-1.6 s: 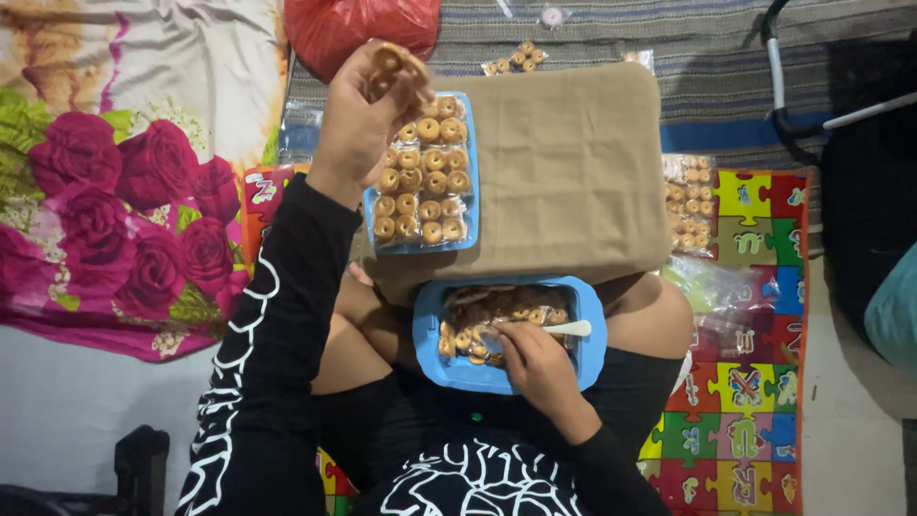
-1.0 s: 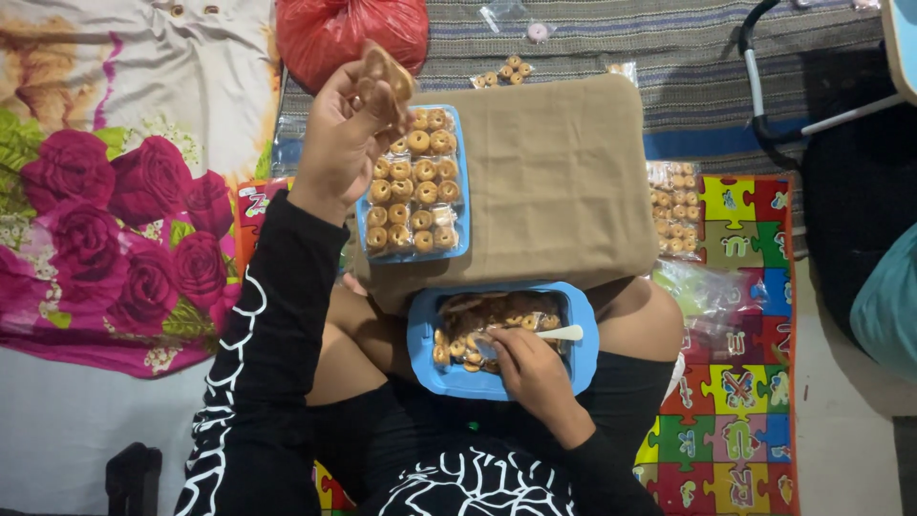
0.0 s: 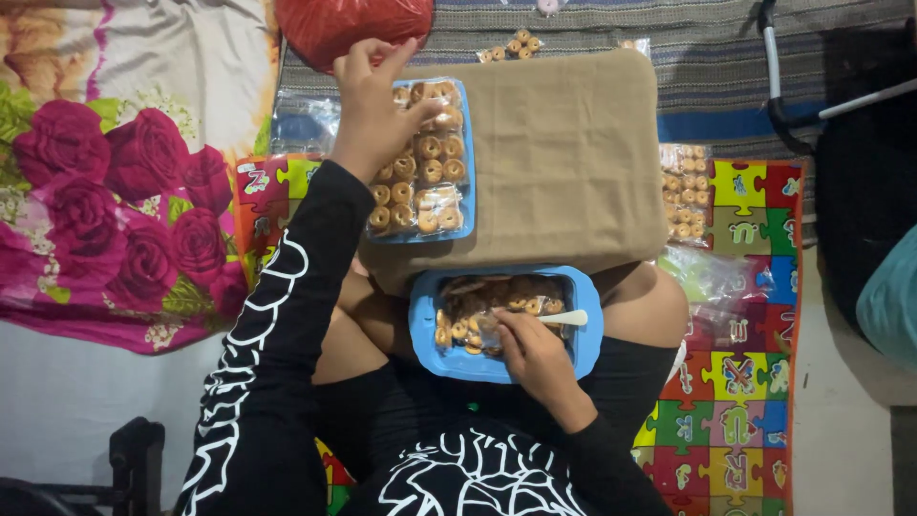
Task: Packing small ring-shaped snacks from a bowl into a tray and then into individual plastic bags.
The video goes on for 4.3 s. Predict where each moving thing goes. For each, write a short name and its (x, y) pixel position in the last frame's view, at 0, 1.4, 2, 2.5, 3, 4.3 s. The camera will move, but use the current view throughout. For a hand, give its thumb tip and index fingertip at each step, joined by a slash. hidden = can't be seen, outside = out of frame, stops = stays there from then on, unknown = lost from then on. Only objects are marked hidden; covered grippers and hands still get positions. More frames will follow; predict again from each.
small clear packet of ring snacks: hidden hidden (485, 332) (380, 116) (392, 101) (387, 114)
left hand: (442, 101)/(414, 40) (494, 340)/(488, 310) (473, 341)/(494, 314) (373, 111)/(371, 86) (397, 92)/(403, 53) (490, 349)/(493, 334)
right hand: (500, 331)/(496, 312) (508, 329)/(506, 320) (518, 339)/(514, 329) (500, 345)/(502, 335) (493, 348)/(503, 315) (531, 357)/(518, 319)

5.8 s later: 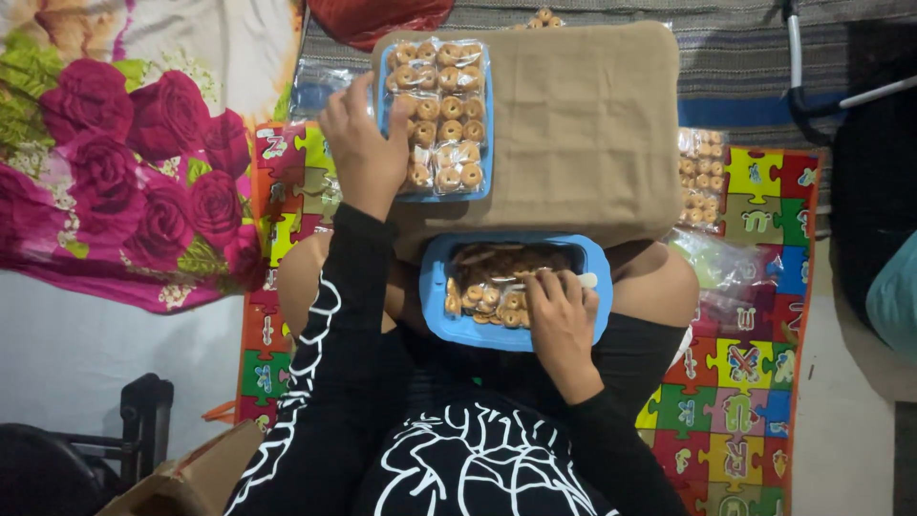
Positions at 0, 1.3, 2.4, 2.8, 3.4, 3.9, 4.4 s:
small clear packet of ring snacks: hidden hidden (431, 209) (406, 160) stops
left hand: (399, 105)/(371, 79) (474, 115)/(459, 102) (425, 203)/(411, 190) (396, 155)/(383, 138) (430, 189)/(421, 180) (491, 300)/(486, 294) (479, 307)/(463, 277)
right hand: (532, 292)/(527, 278) (520, 315)/(522, 296) (523, 299)/(531, 267) (515, 314)/(517, 293) (516, 315)/(520, 297) (451, 160)/(451, 143) (482, 258)/(487, 249)

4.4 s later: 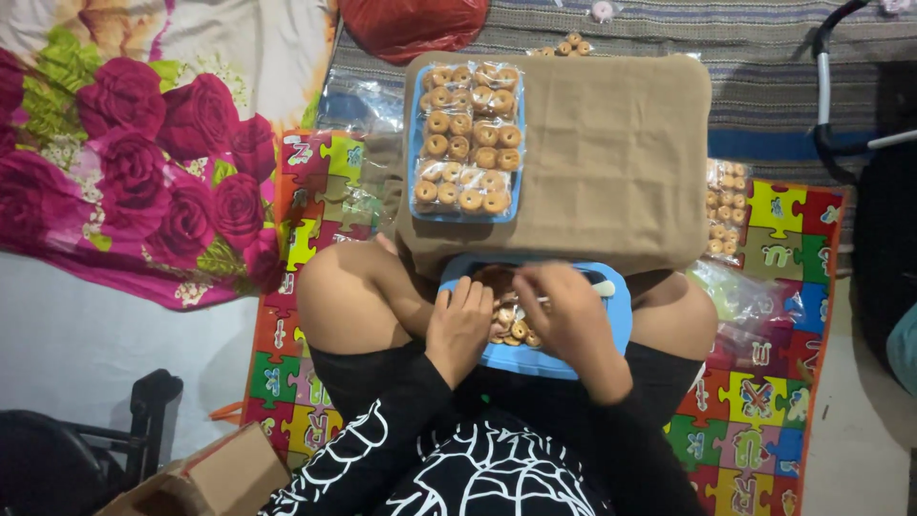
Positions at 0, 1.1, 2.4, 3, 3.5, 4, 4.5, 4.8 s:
small clear packet of ring snacks: hidden (511, 313) (481, 231) (448, 135) stops
small clear packet of ring snacks: hidden hidden (584, 267) (574, 282) (534, 168) (498, 139) stops
left hand: (496, 327)/(484, 297) (486, 317)/(500, 296) (490, 234)/(477, 201) (449, 124)/(441, 112) (441, 156)/(422, 134) (507, 337)/(520, 307) (520, 316)/(522, 311) (521, 306)/(517, 305)
right hand: (509, 283)/(514, 274) (547, 326)/(548, 325) (639, 279)/(585, 252) (598, 288)/(570, 269) (549, 172)/(543, 160) (521, 141)/(546, 106) (585, 242)/(599, 215) (597, 254)/(606, 232)

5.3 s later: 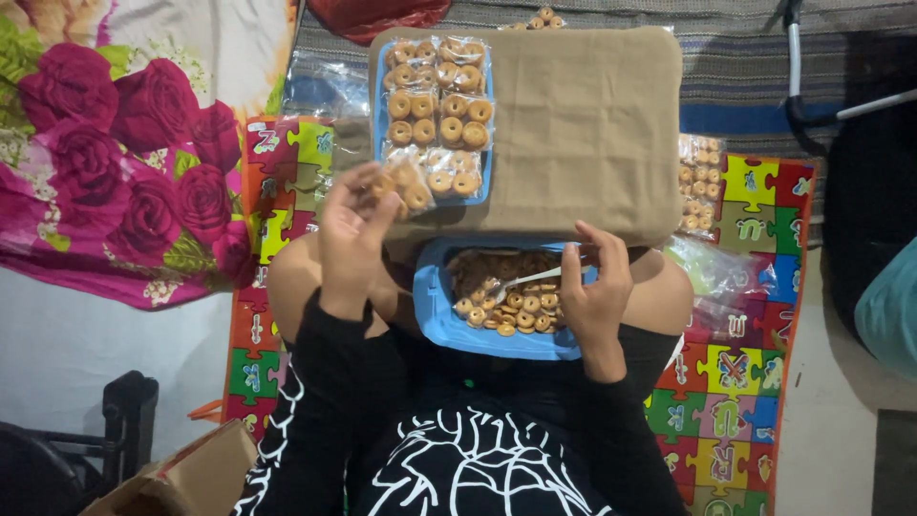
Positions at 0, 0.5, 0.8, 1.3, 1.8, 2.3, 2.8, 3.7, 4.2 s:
small clear packet of ring snacks: (400, 185) (396, 160) stops
small clear packet of ring snacks: hidden hidden hidden hidden (466, 273) (416, 42) (408, 56) stops
left hand: (398, 194)/(375, 163) (389, 154)/(367, 119) (398, 159)/(373, 120) (384, 138)/(335, 110) (334, 193)/(292, 175) (343, 213)/(311, 196) (345, 213)/(315, 196) (355, 256)/(338, 242) (362, 253)/(349, 241)
right hand: (574, 244)/(581, 222) (569, 258)/(565, 241) (557, 264)/(552, 247) (491, 297)/(481, 287) (488, 281)/(478, 269) (429, 26)/(429, 26) (425, 36)/(424, 10) (476, 317)/(471, 297) (476, 304)/(477, 301)

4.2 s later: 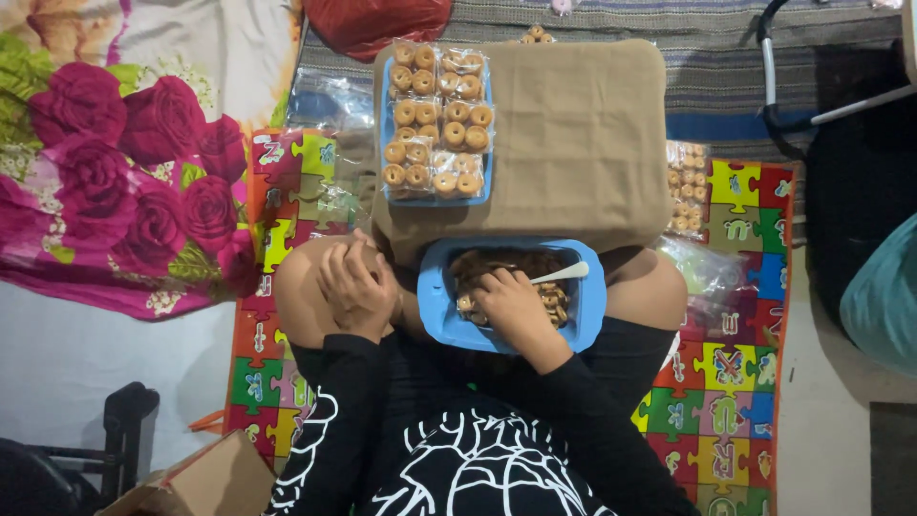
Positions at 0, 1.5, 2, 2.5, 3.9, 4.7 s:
small clear packet of ring snacks: (471, 302) (461, 67) (461, 73) (461, 73) hidden hidden
left hand: (373, 250)/(361, 239) (378, 252)/(364, 231) (379, 249)/(369, 233) (390, 253)/(388, 244) (462, 86)/(478, 64) (410, 155)/(396, 140)
right hand: (480, 302)/(480, 300) (478, 55)/(484, 34) (517, 96)/(528, 68) (527, 279)/(524, 274) (562, 274)/(561, 265) (489, 159)/(490, 147)

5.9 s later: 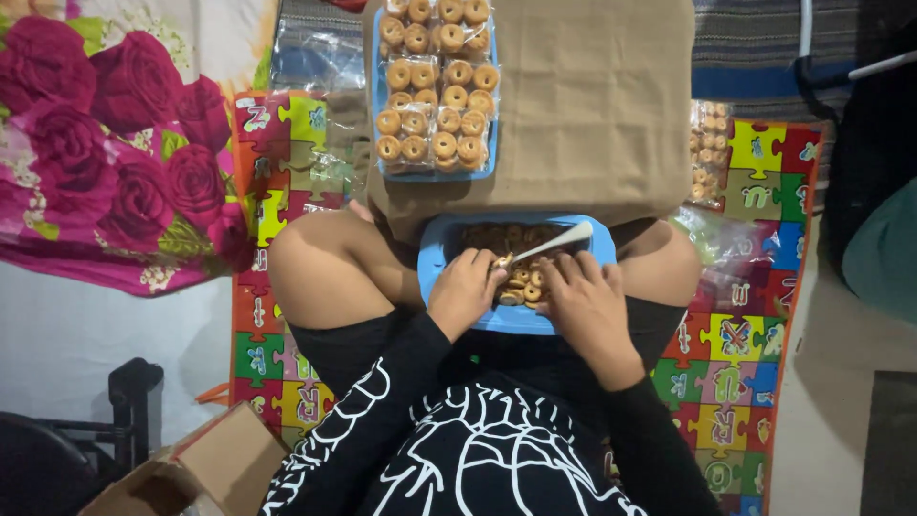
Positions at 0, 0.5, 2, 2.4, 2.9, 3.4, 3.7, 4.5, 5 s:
blue plastic tub of ring snacks: (516, 274) (516, 274) (516, 274) (516, 274) (516, 274) (516, 274) (515, 276) (497, 309) (510, 304)
white plastic spoon: (539, 249) (539, 249) (539, 249) (539, 249) (539, 249) (539, 249) (539, 249) (509, 278) (524, 270)
small clear packet of ring snacks: (500, 267) (450, 137) (411, 85) stops
left hand: (504, 273)/(494, 262) (455, 144)/(442, 126) (538, 285)/(546, 271) (535, 305)/(539, 282) (469, 257)/(474, 248) (468, 266)/(469, 252) (441, 267)/(414, 239) (415, 273)/(407, 276) (365, 284)/(413, 255)
right hand: (538, 309)/(541, 263) (578, 278)/(574, 277) (479, 75)/(467, 56) (594, 94)/(601, 66) (558, 272)/(559, 271) (555, 257)/(562, 256) (582, 253)/(608, 233) (573, 283)/(592, 263) (613, 317)/(587, 298)

